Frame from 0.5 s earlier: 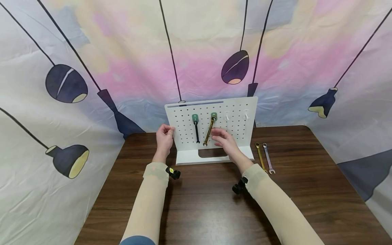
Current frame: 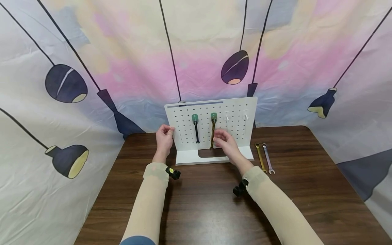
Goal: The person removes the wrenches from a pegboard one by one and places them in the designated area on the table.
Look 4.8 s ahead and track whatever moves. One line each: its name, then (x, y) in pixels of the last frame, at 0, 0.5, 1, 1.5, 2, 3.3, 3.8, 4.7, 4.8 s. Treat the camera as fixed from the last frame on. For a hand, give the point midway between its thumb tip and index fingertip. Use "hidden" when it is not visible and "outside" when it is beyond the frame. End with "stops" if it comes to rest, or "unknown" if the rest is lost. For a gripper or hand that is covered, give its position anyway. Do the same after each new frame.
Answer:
gold combination wrench: (213, 134) (215, 138) (216, 140) (216, 140) (216, 140) (219, 138) (229, 145) (253, 155) (257, 156)
right hand: (209, 135) (210, 140) (211, 141) (211, 143) (212, 143) (214, 141) (225, 149) (250, 158) (253, 159)

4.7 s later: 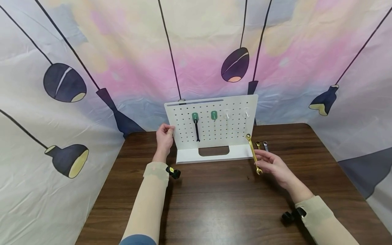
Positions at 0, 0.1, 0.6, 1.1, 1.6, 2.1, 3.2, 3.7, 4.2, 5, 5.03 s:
gold combination wrench: (254, 154) (257, 154) (275, 152) (279, 153) (277, 155) (277, 156) (276, 155) (277, 156) (277, 156) hidden hidden
right hand: (251, 157) (254, 157) (272, 154) (276, 155) (274, 156) (274, 157) (275, 158) (275, 159) (275, 159) (252, 146) (249, 146)

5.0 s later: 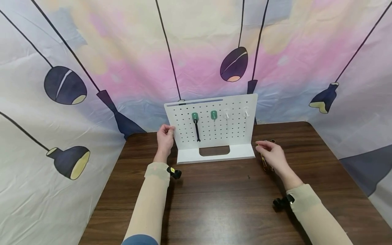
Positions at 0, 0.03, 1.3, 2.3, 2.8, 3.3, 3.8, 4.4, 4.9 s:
purple combination wrench: (197, 131) (197, 131) (197, 131) (197, 132) (198, 135) stops
right hand: (252, 145) (250, 145) (198, 138) (192, 136) (193, 140) stops

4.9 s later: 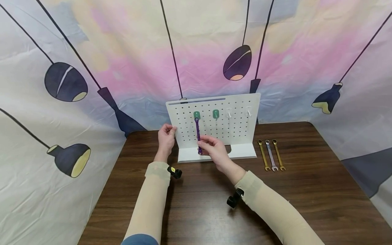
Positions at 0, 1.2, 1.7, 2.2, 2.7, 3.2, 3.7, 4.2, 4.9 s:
purple combination wrench: (198, 136) (215, 136) (223, 137) (232, 142) (240, 144) (257, 146) (272, 148) (282, 151) (285, 154)
right hand: (193, 141) (210, 141) (218, 141) (227, 146) (235, 148) (253, 148) (269, 151) (279, 153) (282, 155)

